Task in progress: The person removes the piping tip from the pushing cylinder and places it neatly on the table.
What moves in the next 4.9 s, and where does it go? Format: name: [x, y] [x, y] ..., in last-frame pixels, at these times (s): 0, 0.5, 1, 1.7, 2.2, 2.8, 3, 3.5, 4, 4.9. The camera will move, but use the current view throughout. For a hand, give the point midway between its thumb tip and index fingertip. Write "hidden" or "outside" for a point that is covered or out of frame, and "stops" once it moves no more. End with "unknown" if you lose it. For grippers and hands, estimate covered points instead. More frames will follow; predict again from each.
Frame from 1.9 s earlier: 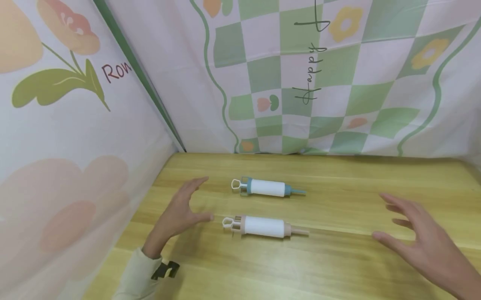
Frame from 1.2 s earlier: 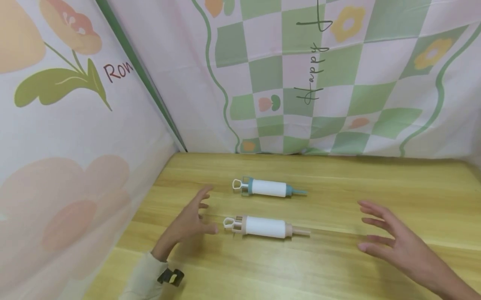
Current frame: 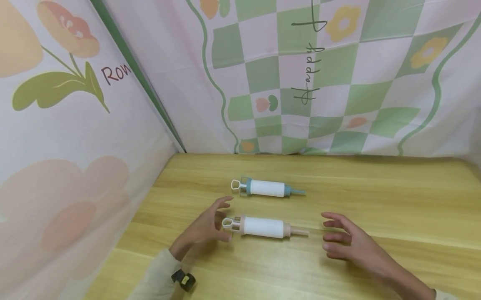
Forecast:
white piping cylinder with pink plunger end: [259, 227] [259, 227] [259, 227] [259, 227] [259, 226] [260, 225] [263, 223] [275, 221] [291, 221] [290, 218]
long pink piping tip: [299, 232] [299, 232] [299, 232] [299, 232] [299, 230] [302, 229] [306, 227] [324, 228] [346, 227] [346, 222]
pink screw ring cap: [287, 230] [287, 230] [287, 230] [287, 230] [287, 228] [290, 228] [293, 226] [310, 226] [330, 225] [329, 221]
left hand: [242, 217] [248, 219] [252, 221] [254, 222] [256, 224] [257, 224] [259, 222] [269, 219] [282, 217] [283, 215]
right hand: [334, 228] [322, 226] [308, 227] [299, 225] [298, 227] [300, 226] [303, 223] [318, 223] [341, 220] [342, 215]

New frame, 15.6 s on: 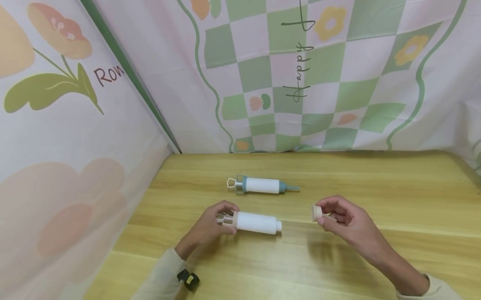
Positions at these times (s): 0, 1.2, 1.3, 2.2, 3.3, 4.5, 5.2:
long pink piping tip: [329, 217] [329, 218] [328, 218] [329, 218] [322, 222] stops
pink screw ring cap: [317, 213] [317, 214] [316, 214] [316, 215] [309, 219] [308, 220] [305, 218]
left hand: [248, 221] [246, 226] [247, 226] [254, 216] [292, 216] [316, 223] [314, 219]
right hand: [328, 212] [327, 213] [327, 213] [327, 213] [322, 219] stops

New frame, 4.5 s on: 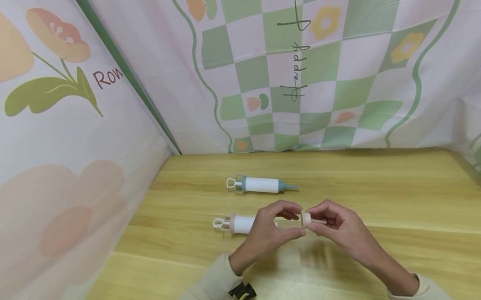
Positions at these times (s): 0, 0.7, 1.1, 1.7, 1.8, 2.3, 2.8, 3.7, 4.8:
long pink piping tip: [319, 222] [317, 219] [313, 218] [314, 217] [314, 217] [312, 218] [309, 218] [308, 216] [296, 216]

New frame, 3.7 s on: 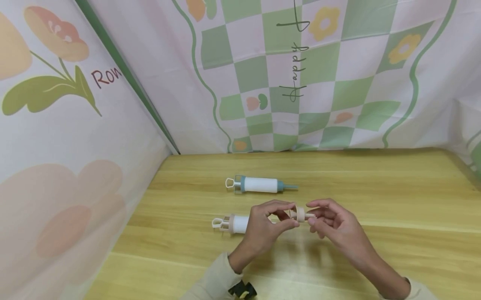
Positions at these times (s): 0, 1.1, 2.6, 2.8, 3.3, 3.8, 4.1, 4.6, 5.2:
long pink piping tip: [307, 216] [295, 215] [303, 215] [305, 216] [311, 219] [314, 220] [321, 222] [325, 226] [326, 230]
pink screw ring cap: [301, 214] [301, 215] [325, 211] [333, 211] [345, 212] [350, 215] [352, 220] [351, 225] [351, 230]
left hand: [308, 214] [308, 215] [307, 218] [309, 220] [314, 221] [316, 224] [322, 225] [329, 230] [331, 232]
right hand: [319, 212] [313, 214] [337, 210] [344, 210] [355, 210] [358, 213] [362, 219] [360, 226] [358, 231]

